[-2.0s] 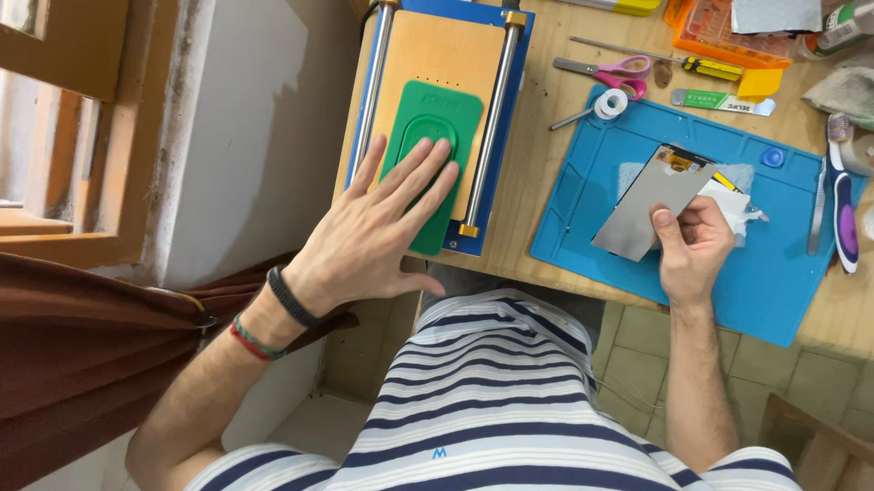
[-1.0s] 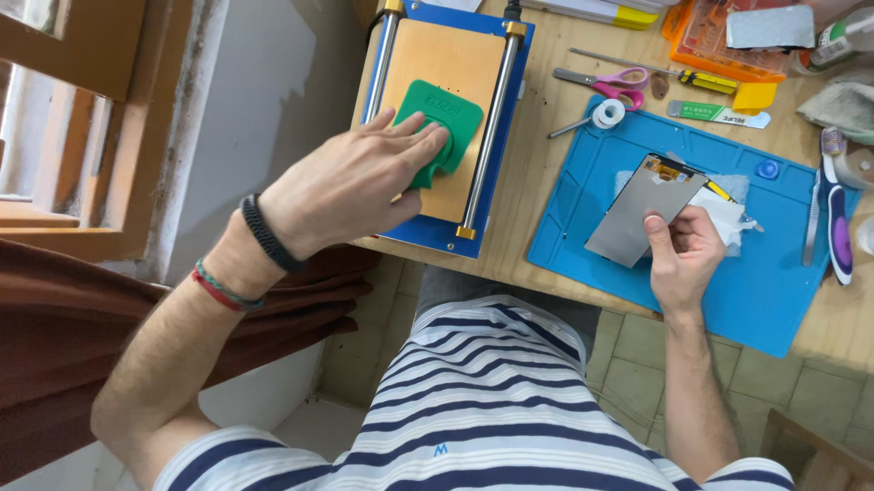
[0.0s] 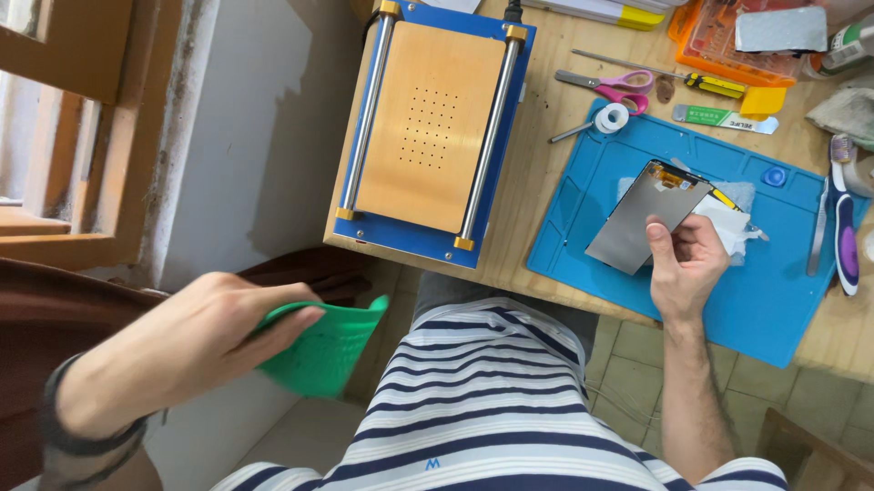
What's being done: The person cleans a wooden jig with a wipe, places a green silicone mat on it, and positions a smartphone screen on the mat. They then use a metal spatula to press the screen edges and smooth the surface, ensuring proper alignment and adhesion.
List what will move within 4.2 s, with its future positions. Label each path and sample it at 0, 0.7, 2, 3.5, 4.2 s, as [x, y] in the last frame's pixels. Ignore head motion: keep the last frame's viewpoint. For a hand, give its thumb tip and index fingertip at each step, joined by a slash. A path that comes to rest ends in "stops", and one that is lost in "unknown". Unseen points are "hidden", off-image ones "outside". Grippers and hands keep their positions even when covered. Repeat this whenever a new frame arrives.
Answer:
green silicone mat: [321, 346] [420, 116] [453, 141] [613, 258] [677, 259]
smartphone screen: [647, 217] [647, 216] [645, 216] [772, 277] [780, 247]
left hand: [316, 323]/[289, 338] [431, 212]/[407, 173] [469, 223]/[462, 140] [571, 303]/[571, 306] [664, 367]/[685, 257]
right hand: [652, 224]/[662, 222] [651, 224]/[660, 220] [649, 223]/[659, 221] [794, 282]/[792, 281] [707, 250]/[729, 227]

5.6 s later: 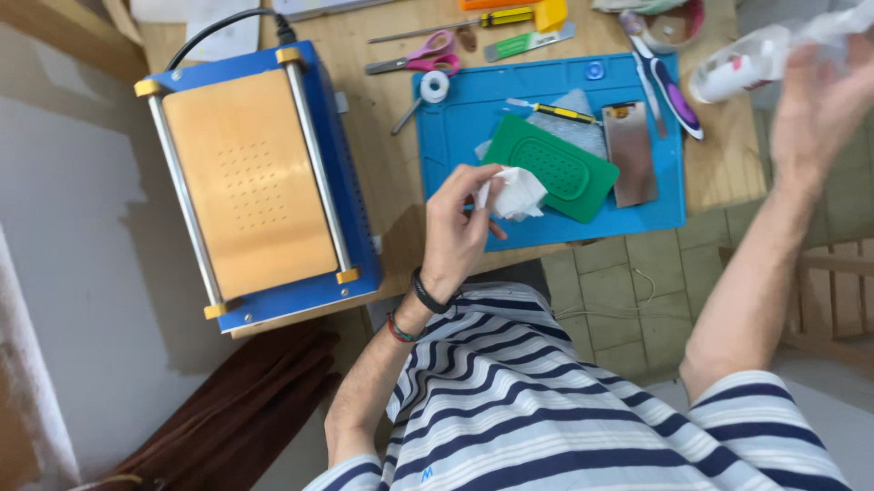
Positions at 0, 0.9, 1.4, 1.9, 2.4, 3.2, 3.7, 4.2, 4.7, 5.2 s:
white wipe: [513, 192] [550, 145] [560, 162] [539, 166] [518, 200] [261, 104] [216, 130] [212, 110] [226, 205] [275, 219]
clear spray bottle: [758, 61] [581, 247] [737, 143] [726, 98] stops
left hand: [497, 184]/[507, 176] [530, 146]/[537, 125] [538, 155]/[550, 147] [518, 155]/[525, 148] [494, 182]/[496, 167] [459, 241]/[468, 232] [461, 244]/[469, 237] stops
right hand: [781, 51]/outside [597, 214]/[570, 188] [817, 115]/[811, 77] unknown

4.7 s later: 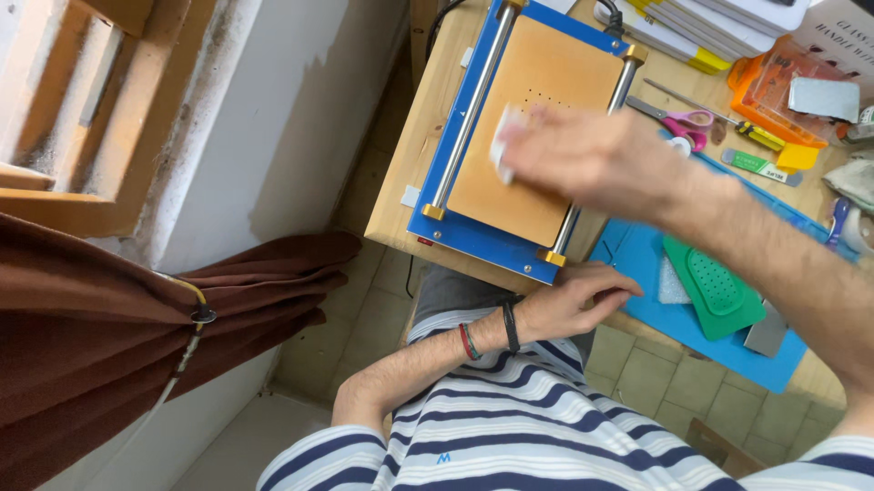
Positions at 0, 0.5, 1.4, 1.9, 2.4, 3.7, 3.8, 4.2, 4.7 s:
white wipe: [505, 143] [538, 183] [591, 57] [566, 107] hidden [710, 197] [707, 218] [709, 255] [744, 235]
left hand: [627, 296]/[641, 296] [626, 297]/[640, 298] [626, 292]/[639, 295] [628, 295]/[641, 296] [627, 296]/[641, 296] [640, 283]/[657, 264] [660, 272]/[675, 233] [723, 247]/[772, 234] [691, 270]/[708, 262]
right hand: [544, 143]/[510, 143] [578, 180]/[551, 172] [604, 92]/[588, 81] [593, 117]/[571, 107] unknown

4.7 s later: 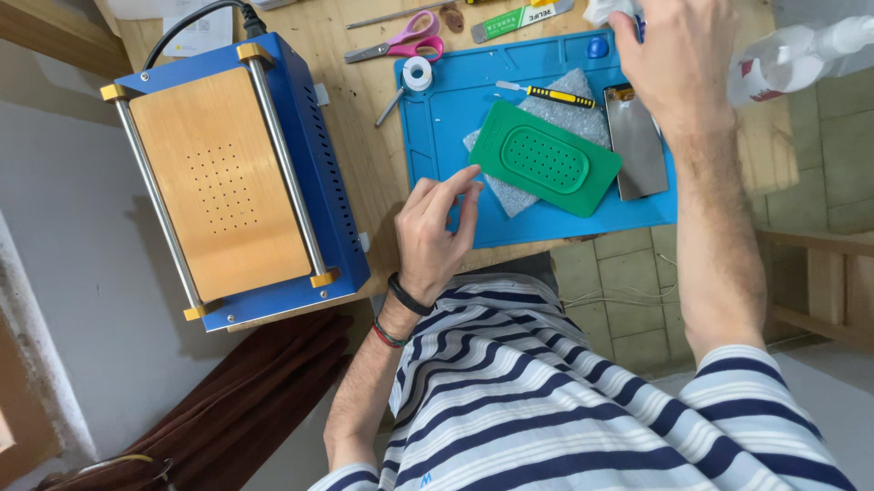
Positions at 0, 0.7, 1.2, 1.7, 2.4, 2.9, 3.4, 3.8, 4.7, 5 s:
green silicone mat: [545, 158] [532, 167] [434, 286] [390, 368] [410, 363] [370, 371] [261, 232] [221, 205] stops
white wipe: [508, 113] [552, 48] stops
left hand: [472, 187]/[478, 171] [464, 223]/[453, 195] [370, 324]/[359, 276] [344, 403]/[336, 380] [386, 396]/[375, 392] [331, 397]/[334, 391] [202, 263]/[118, 238] [221, 318]/[201, 280] [232, 345]/[224, 265] [219, 330]/[212, 262]

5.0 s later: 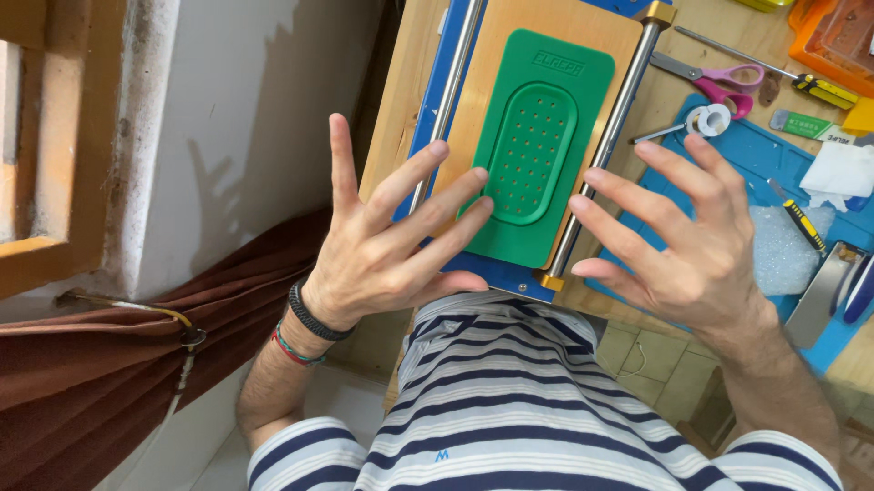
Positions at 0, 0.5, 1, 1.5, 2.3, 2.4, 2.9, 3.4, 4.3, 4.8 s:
green silicone mat: [535, 149] [534, 134] [542, 136] [544, 131] [539, 134] [541, 131] [542, 128] [538, 120] [554, 127] [544, 135]
left hand: [492, 293]/[491, 204] [495, 274]/[485, 178] [506, 288]/[498, 190] [496, 275]/[493, 180] [490, 277]/[493, 181] [494, 282]/[494, 179] [491, 298]/[490, 182] [489, 287]/[489, 171] [508, 307]/[504, 182] [514, 252]/[506, 207]
right hand: [577, 276]/[575, 203] [555, 261]/[556, 180] [568, 268]/[570, 182] [569, 264]/[571, 178] [569, 252]/[562, 169] [571, 250]/[563, 165] [569, 247]/[564, 161] [565, 240]/[560, 151] [586, 252]/[585, 167] [582, 146]/[591, 95]

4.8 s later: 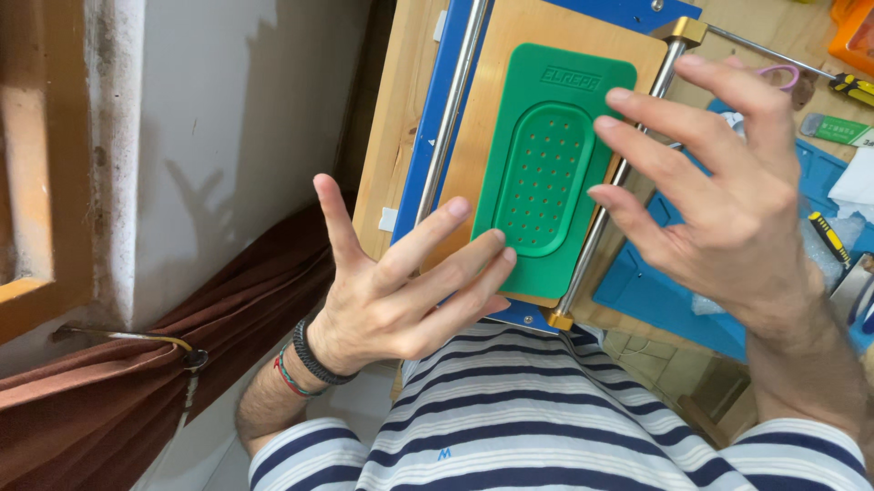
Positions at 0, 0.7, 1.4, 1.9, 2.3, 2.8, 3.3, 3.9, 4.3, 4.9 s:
green silicone mat: [552, 172] [555, 161] stops
left hand: [518, 305]/[510, 252] [530, 329]/[498, 241] [530, 302]/[512, 236] [527, 312]/[508, 241] [532, 307]/[513, 237] [528, 307]/[513, 239] [523, 306]/[506, 234] [522, 315]/[505, 241] [520, 303]/[513, 235] [510, 300]/[480, 247]
right hand: [594, 185]/[605, 128] [568, 171]/[592, 120] [571, 168]/[598, 122] [580, 157]/[605, 114] [589, 153]/[608, 113] [602, 154]/[610, 119] [603, 157]/[606, 120] [603, 155]/[609, 120] [604, 156]/[605, 122] [589, 153]/[597, 117]

